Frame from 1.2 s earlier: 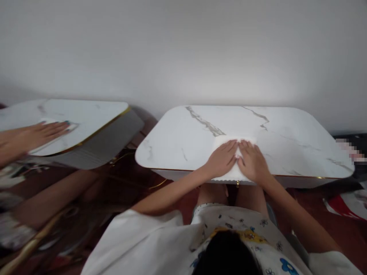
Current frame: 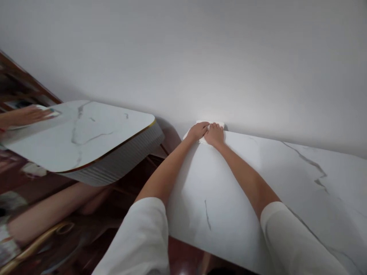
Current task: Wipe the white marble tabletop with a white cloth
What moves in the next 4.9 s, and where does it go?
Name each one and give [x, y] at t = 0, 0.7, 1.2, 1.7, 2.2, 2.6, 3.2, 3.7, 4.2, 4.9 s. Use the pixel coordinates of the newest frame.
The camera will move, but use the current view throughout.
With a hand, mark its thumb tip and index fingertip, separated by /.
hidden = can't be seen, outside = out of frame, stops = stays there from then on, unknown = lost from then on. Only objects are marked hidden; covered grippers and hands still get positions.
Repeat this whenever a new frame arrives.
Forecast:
white cloth: [208, 131] [197, 165] [209, 201] [221, 146] [240, 138] [229, 169] [255, 196] [250, 146] [271, 148] [277, 242]
left hand: [207, 128]/[212, 127] [196, 163]/[202, 153] [208, 195]/[212, 177] [220, 144]/[223, 138] [240, 136]/[241, 132] [227, 166]/[229, 155] [257, 194]/[256, 178] [252, 143]/[252, 141] [272, 147]/[273, 142] [278, 242]/[277, 212]
right hand: [209, 130]/[212, 124] [196, 167]/[202, 153] [211, 202]/[211, 180] [223, 146]/[222, 137] [242, 140]/[242, 131] [229, 172]/[231, 156] [263, 201]/[257, 180] [254, 147]/[251, 138] [273, 151]/[273, 141] [287, 255]/[278, 217]

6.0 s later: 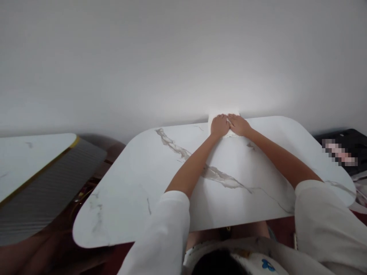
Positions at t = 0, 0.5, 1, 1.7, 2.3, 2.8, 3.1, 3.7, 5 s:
white cloth: [225, 122] [235, 143] [253, 195] [239, 134] [251, 123] [258, 161] [275, 188] [267, 143] [313, 181]
left hand: [226, 121]/[227, 118] [236, 142]/[238, 134] [255, 193]/[255, 173] [240, 130]/[241, 128] [255, 122]/[254, 117] [262, 160]/[261, 147] [282, 190]/[277, 170] [273, 141]/[271, 133] [320, 181]/[314, 163]
right hand: [230, 123]/[227, 116] [238, 146]/[238, 134] [266, 199]/[255, 176] [245, 135]/[240, 125] [257, 124]/[252, 116] [265, 163]/[258, 147] [285, 193]/[276, 171] [274, 144]/[268, 132] [322, 183]/[312, 164]

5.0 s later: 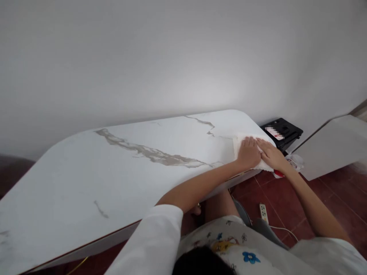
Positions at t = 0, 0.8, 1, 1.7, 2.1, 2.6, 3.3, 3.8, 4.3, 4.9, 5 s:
white cloth: [255, 152] [230, 116] [211, 116] [65, 146] outside [80, 192] [113, 131] [105, 165] [123, 203] [129, 141] [124, 136]
left hand: [258, 150]/[254, 139] [233, 114]/[232, 112] [213, 116]/[213, 112] [66, 149]/[73, 139] outside/[2, 207] [81, 188]/[76, 173] [113, 131]/[116, 124] [100, 167]/[109, 151] [118, 205]/[120, 182] [125, 139]/[131, 131] [122, 134]/[127, 127]
right hand: [260, 152]/[254, 141] [234, 117]/[231, 111] [216, 117]/[213, 111] [66, 148]/[69, 138] outside [89, 186]/[76, 174] [118, 132]/[116, 123] [103, 169]/[106, 151] [126, 206]/[120, 185] [131, 138]/[130, 130] [127, 135]/[126, 126]

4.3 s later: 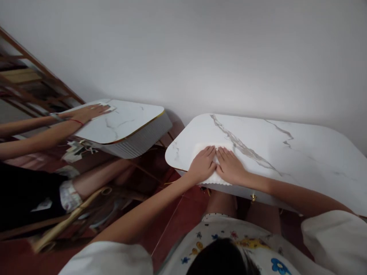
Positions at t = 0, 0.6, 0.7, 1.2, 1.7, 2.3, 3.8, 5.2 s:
white cloth: [214, 162] [224, 125] [222, 122] [240, 121] [228, 150] [261, 158] [260, 167] [281, 133]
left hand: [213, 162]/[217, 149] [223, 124]/[226, 119] [222, 120]/[225, 116] [239, 120]/[242, 116] [227, 151]/[232, 142] [261, 156]/[266, 147] [261, 168]/[264, 154] [285, 132]/[287, 126]
right hand: [216, 165]/[216, 150] [226, 124]/[227, 118] [225, 121]/[225, 116] [241, 121]/[243, 116] [230, 152]/[233, 142] [264, 160]/[264, 149] [266, 170]/[265, 156] [288, 134]/[286, 126]

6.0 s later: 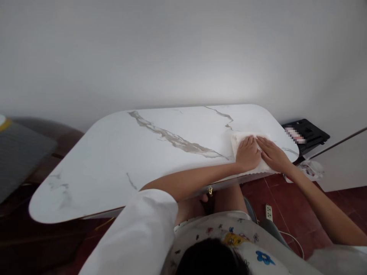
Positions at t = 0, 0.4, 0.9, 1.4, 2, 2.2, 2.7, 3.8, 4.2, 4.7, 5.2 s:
white cloth: [254, 152] [232, 124] [233, 108] [246, 130] [267, 141] [253, 128] [243, 107] [262, 154] [175, 174] [78, 169] [116, 117]
left hand: [257, 149]/[254, 138] [234, 119]/[236, 115] [236, 107]/[236, 104] [248, 128]/[248, 120] [269, 138]/[266, 130] [258, 125]/[256, 118] [248, 106]/[246, 102] [266, 154]/[266, 142] [171, 174]/[179, 155] [76, 163]/[92, 150] [114, 115]/[121, 109]
right hand: [260, 151]/[254, 138] [238, 122]/[234, 114] [238, 107]/[235, 103] [251, 130]/[248, 121] [270, 140]/[264, 130] [259, 126]/[254, 118] [249, 107]/[245, 102] [267, 153]/[263, 138] [175, 176]/[174, 153] [78, 168]/[84, 149] [115, 115]/[118, 107]

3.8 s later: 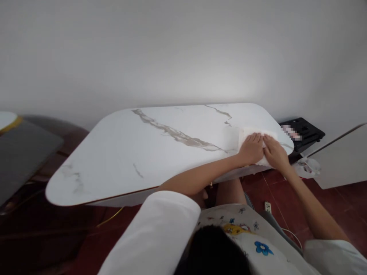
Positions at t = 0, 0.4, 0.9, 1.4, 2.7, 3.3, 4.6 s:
white cloth: [259, 147] [178, 165] [88, 160] [121, 114] [141, 158] [147, 112] [185, 155]
left hand: [262, 147]/[262, 137] [174, 164]/[181, 148] [87, 155]/[100, 143] [119, 113]/[125, 108] [140, 156]/[142, 143] [147, 110]/[148, 106] [185, 152]/[185, 140]
right hand: [263, 147]/[260, 133] [178, 167]/[177, 146] [89, 159]/[94, 143] [120, 113]/[123, 106] [144, 159]/[143, 143] [150, 112]/[149, 105] [190, 154]/[186, 141]

